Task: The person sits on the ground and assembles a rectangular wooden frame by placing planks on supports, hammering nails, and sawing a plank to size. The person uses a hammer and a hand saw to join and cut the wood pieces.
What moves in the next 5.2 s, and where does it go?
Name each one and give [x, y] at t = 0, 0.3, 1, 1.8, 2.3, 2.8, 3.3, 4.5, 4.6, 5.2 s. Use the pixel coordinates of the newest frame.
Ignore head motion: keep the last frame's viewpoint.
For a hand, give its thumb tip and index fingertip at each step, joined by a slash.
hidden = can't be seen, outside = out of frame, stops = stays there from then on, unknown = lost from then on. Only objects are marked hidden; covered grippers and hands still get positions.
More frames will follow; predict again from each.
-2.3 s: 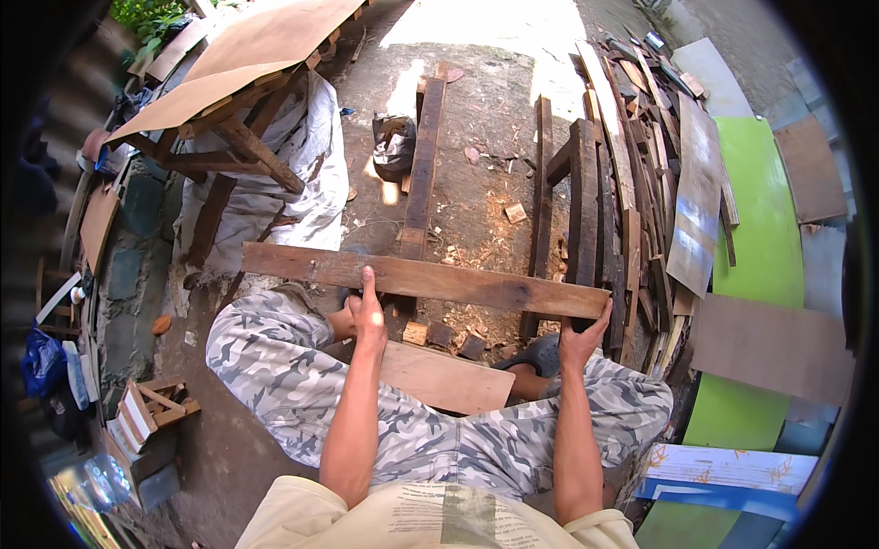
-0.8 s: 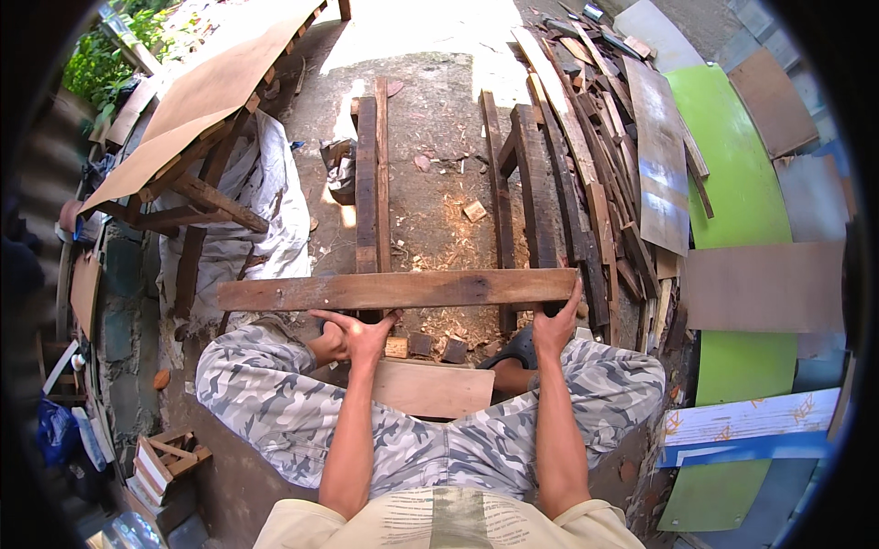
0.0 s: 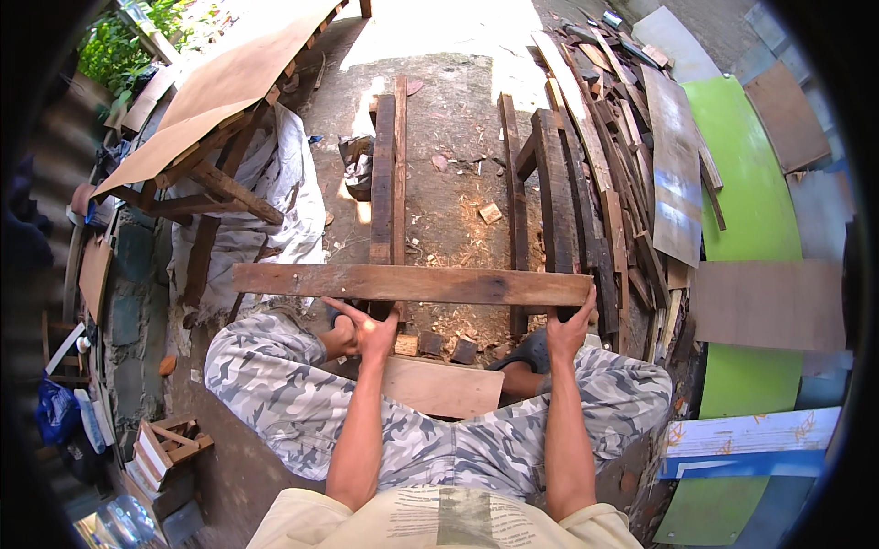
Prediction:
long brown wooden plank with bent nails: [415, 284] [415, 285] [423, 283] [413, 288] [412, 289] [409, 289] [410, 290] [419, 328] [420, 324] [417, 301]
left hand: [382, 312]/[325, 300] [342, 291]/[335, 288] [341, 289]/[335, 288] [346, 292]/[338, 288] [354, 294]/[343, 290] [359, 292]/[347, 289] [356, 292]/[348, 293] [341, 331]/[335, 327] [346, 325]/[337, 324] [355, 302]/[348, 301]
right hand: [550, 304]/[592, 283] [544, 303]/[591, 283] [536, 302]/[572, 289] [538, 304]/[575, 296] [542, 304]/[579, 300] [542, 302]/[583, 296] [579, 296]/[580, 287] [590, 334]/[584, 331] [591, 331]/[584, 329] [589, 309]/[589, 301]

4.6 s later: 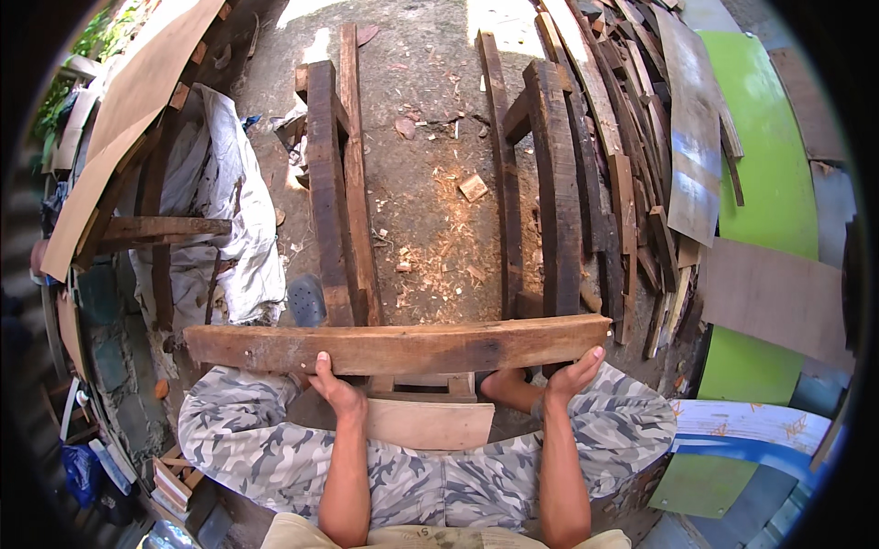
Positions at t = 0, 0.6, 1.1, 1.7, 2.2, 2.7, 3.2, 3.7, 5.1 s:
long brown wooden plank with bent nails: [401, 349] [396, 325] [383, 313] [376, 315] [362, 323] [376, 318] [375, 329] [329, 378] [331, 368]
left hand: [319, 354]/[312, 345] [325, 330]/[319, 320] [320, 324]/[318, 315] [323, 323]/[324, 310] [316, 327]/[322, 313] [275, 292]/[296, 286] [275, 337]/[289, 314] [221, 397]/[230, 348] [199, 384]/[225, 329]
right hand: [598, 351]/[589, 339] [599, 328]/[598, 311] [600, 311]/[595, 304] [488, 333]/[520, 278] [517, 329]/[583, 293] [567, 322]/[608, 316] [531, 332]/[582, 311] [543, 328]/[597, 310] [537, 324]/[592, 307]

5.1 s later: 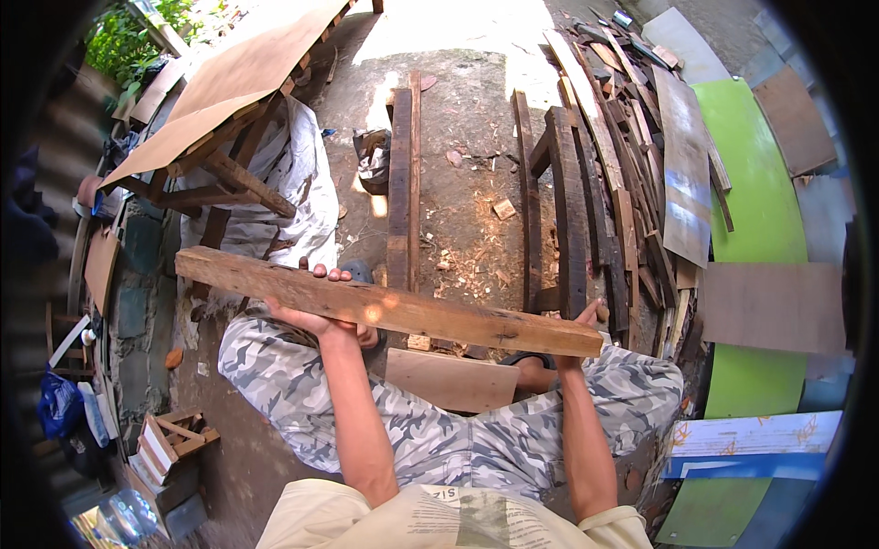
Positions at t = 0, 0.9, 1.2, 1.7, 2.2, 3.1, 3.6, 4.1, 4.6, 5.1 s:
long brown wooden plank with bent nails: [389, 309] [390, 235] [394, 275] [375, 264] [369, 269] [394, 201] [355, 217] [337, 238] [371, 203] [390, 177]
left hand: [262, 298]/[303, 259] [249, 264]/[291, 229] [246, 283]/[289, 239] [246, 265]/[292, 215] [250, 231]/[297, 170] [368, 209]/[404, 199] [331, 233]/[386, 211] [347, 239]/[372, 244] [339, 221]/[381, 205] [375, 196]/[403, 189]
right hand: [555, 316]/[601, 298] [559, 314]/[602, 296] [554, 318]/[593, 298] [669, 314]/[670, 306] [503, 397]/[508, 338] [462, 366]/[497, 328] [479, 375]/[510, 339] [475, 391]/[506, 349] [482, 373]/[505, 344] [477, 359]/[491, 338]

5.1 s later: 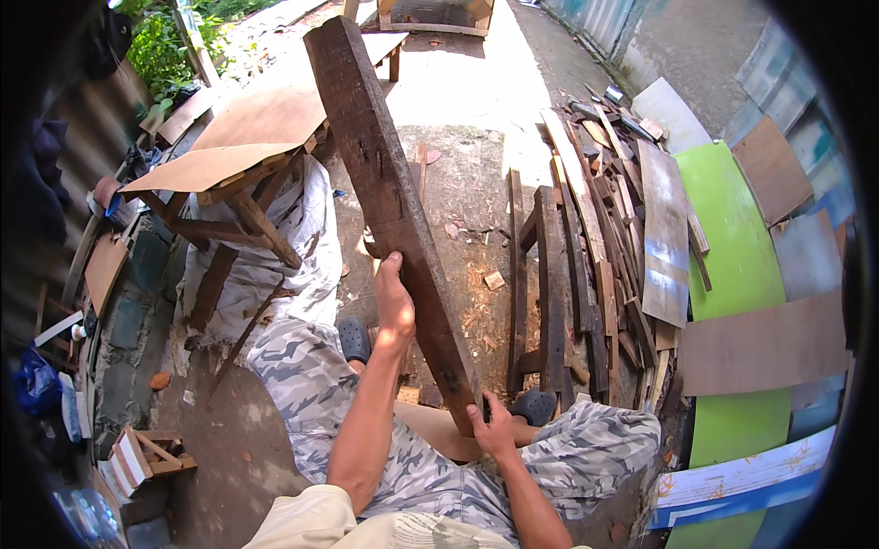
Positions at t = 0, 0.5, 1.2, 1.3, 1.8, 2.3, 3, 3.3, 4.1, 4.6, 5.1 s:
long brown wooden plank with bent nails: [402, 240] [486, 205] [523, 267] [514, 282] [471, 323] [477, 334] [471, 333] [469, 333] [467, 335] [472, 337] [480, 333]
left hand: [391, 255]/[414, 251] [478, 204]/[472, 216] [504, 282]/[486, 249] [498, 298]/[484, 264] [483, 330]/[467, 307] [485, 330]/[474, 316] [452, 307]/[440, 306] [475, 337]/[473, 318] [493, 351]/[481, 326] [495, 355]/[482, 330] [461, 358]/[461, 310]
right hand: [468, 407]/[480, 390] [438, 403]/[445, 385] [538, 374]/[558, 353] [567, 359]/[590, 336] [531, 358]/[559, 304] [536, 354]/[550, 314] [535, 360]/[555, 317] [564, 341]/[583, 322] [540, 361]/[570, 326] [539, 361]/[569, 327] [565, 342]/[589, 319]

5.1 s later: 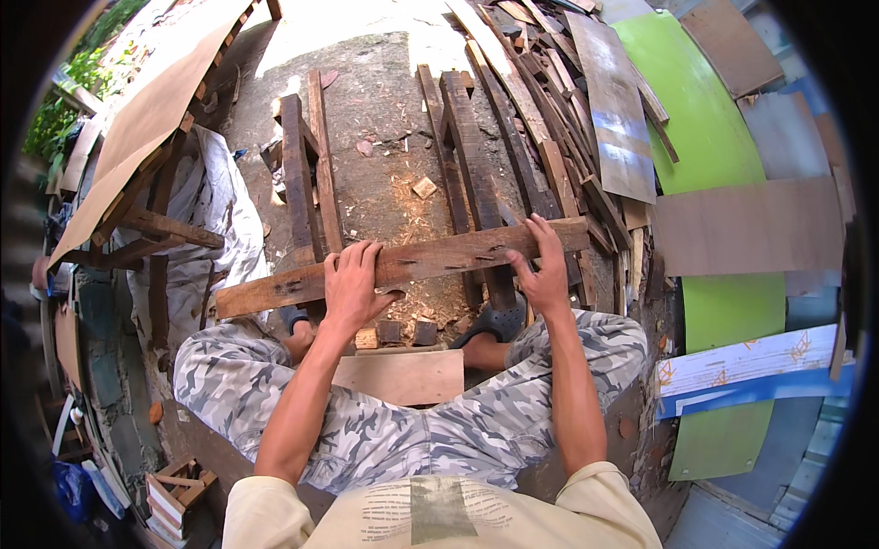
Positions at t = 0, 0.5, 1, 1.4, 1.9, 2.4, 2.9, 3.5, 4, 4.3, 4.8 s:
long brown wooden plank with bent nails: [405, 264] [409, 261] [405, 240] [303, 146] [222, 211] [220, 197] [230, 217] [283, 213] [302, 211] [264, 205] [270, 168]
wooden frame with one longer rail: [308, 199] [308, 199] [308, 199] [308, 199] [308, 199] [308, 199] [308, 199] [308, 199] [308, 199] [301, 219] [354, 206]
dark rectangular wooden frame: [467, 185] [467, 185] [463, 184] [466, 190] [440, 187] [342, 212] [324, 221] [337, 226] [336, 216] [334, 215] [392, 206]
left hand: [395, 294]/[378, 242] [375, 290]/[374, 246] [376, 270]/[369, 227] [292, 213]/[259, 178] [224, 264]/[194, 242] [226, 238]/[198, 216] [235, 252]/[205, 229] [276, 252]/[250, 218] [287, 247]/[268, 208] [259, 241]/[235, 211] [265, 215]/[238, 185]
right hand: [510, 251]/[535, 218] [541, 269]/[543, 270] [487, 267]/[503, 253] [469, 242]/[506, 222] [445, 227]/[464, 206] [334, 254]/[367, 224] [324, 236]/[326, 251] [351, 242]/[353, 245] [352, 224]/[347, 237] [350, 210]/[323, 235] [429, 191]/[393, 206]

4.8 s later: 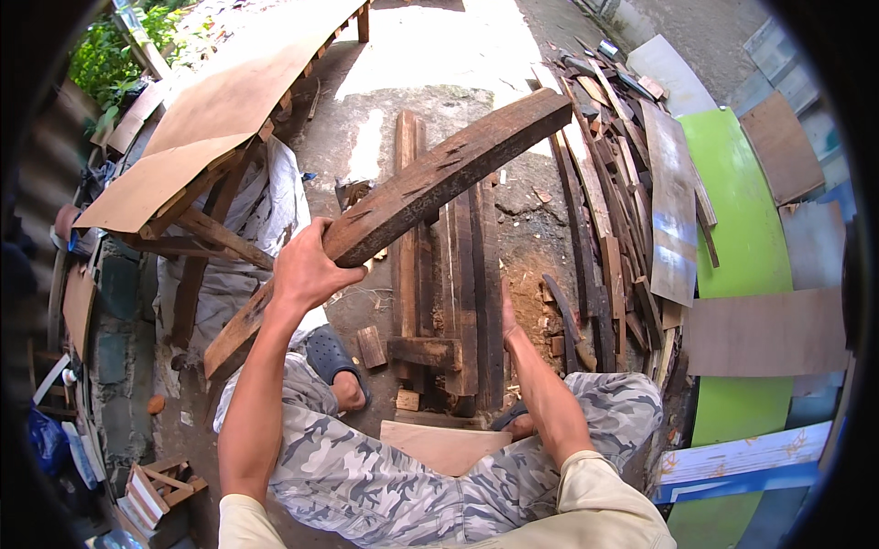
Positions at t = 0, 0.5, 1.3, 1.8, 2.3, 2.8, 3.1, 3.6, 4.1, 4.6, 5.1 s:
long brown wooden plank with bent nails: [371, 224] [391, 238] [366, 261] [338, 249] [321, 215] [331, 218] [349, 223] [418, 282] [477, 325] [476, 342] [479, 343]
wooden frame with one longer rail: [433, 274] [454, 273] [454, 273] [460, 270] [483, 244] [477, 280] [473, 283] [476, 287] [471, 282] stops
hammer with wooden handle: hidden hidden hidden hidden hidden hidden hidden hidden hidden [549, 406] [572, 390]
left hand: [358, 273]/[330, 230] [377, 279]/[352, 238] [356, 294]/[335, 256] [335, 280]/[314, 243] [330, 252]/[295, 219] [332, 253]/[301, 216] [347, 263]/[319, 224] [393, 314]/[381, 270] [452, 342]/[453, 305] [457, 359]/[451, 323] [466, 361]/[456, 324]
right hand: [506, 275]/[464, 279] [531, 294]/[532, 300] [461, 311]/[481, 301] [434, 349]/[470, 343] [454, 316]/[498, 316] [459, 362]/[490, 356] [453, 361]/[479, 357] [449, 355]/[471, 349] [546, 379]/[560, 381] [540, 412]/[546, 418] [566, 398]/[573, 407]

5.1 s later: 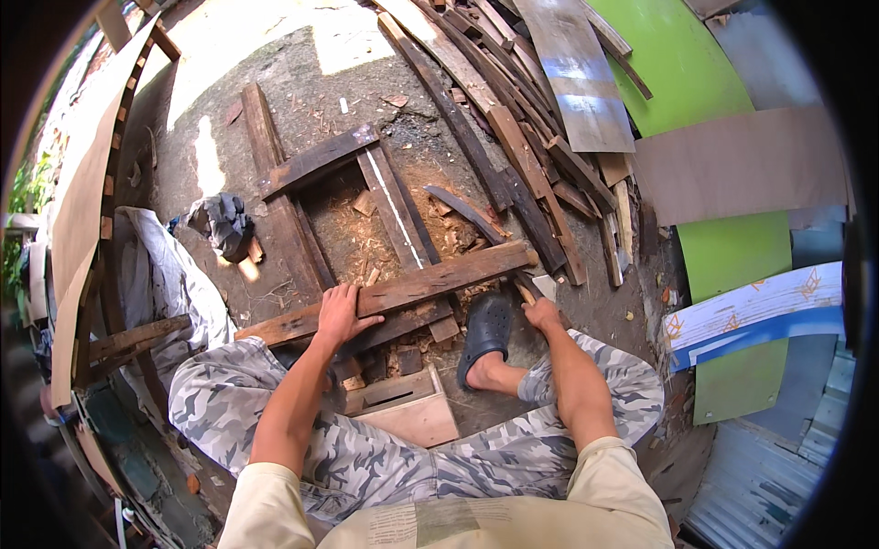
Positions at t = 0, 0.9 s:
long brown wooden plank with bent nails: [389, 295] [370, 286]
hammer with wooden handle: [527, 291] [577, 270]
left hand: [382, 320]/[357, 287] [299, 308]/[272, 334]
right hand: [522, 304]/[536, 308] [583, 258]/[578, 270]

